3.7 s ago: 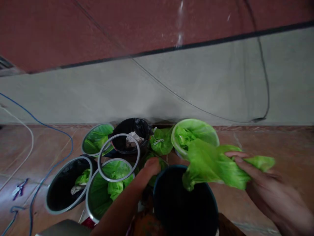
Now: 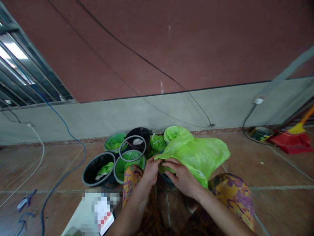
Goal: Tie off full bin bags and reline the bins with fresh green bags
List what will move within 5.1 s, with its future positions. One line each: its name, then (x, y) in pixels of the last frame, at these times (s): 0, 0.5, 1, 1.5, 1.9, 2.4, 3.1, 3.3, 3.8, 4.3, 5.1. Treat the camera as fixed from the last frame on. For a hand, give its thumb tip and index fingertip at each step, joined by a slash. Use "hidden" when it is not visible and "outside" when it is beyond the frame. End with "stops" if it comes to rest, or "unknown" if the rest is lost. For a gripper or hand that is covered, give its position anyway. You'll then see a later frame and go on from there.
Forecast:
fresh green bin bag: (196, 156) (192, 164) (180, 168) (176, 185) (174, 186) (173, 180) (180, 179) (177, 182) (181, 175) (189, 179) (186, 175)
left hand: (164, 160)/(164, 158) (160, 158)/(165, 152) (148, 166)/(152, 156) (155, 165)/(158, 156) (158, 168)/(161, 160) (159, 166)/(164, 162) (165, 170)/(164, 165) (168, 169)/(169, 163) (154, 159)/(158, 154) (159, 158)/(164, 151) (142, 163)/(146, 155)
right hand: (169, 170)/(162, 166) (172, 171)/(173, 173) (211, 150)/(210, 151) (179, 167)/(176, 156) (184, 157)/(183, 157) (180, 166)/(179, 155) (194, 154)/(193, 150) (180, 163)/(176, 153) (191, 157)/(189, 157) (177, 153)/(174, 152) unknown

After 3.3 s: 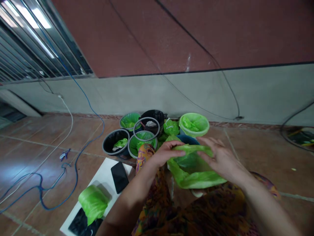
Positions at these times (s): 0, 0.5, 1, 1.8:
fresh green bin bag: (194, 167) (198, 162) (208, 167) (202, 162)
left hand: (186, 153)/(187, 147) (170, 141)/(175, 137) (176, 140)/(183, 135) (156, 143)/(161, 136)
right hand: (200, 150)/(197, 138) (214, 145)/(212, 146) (198, 139)/(194, 138) unknown

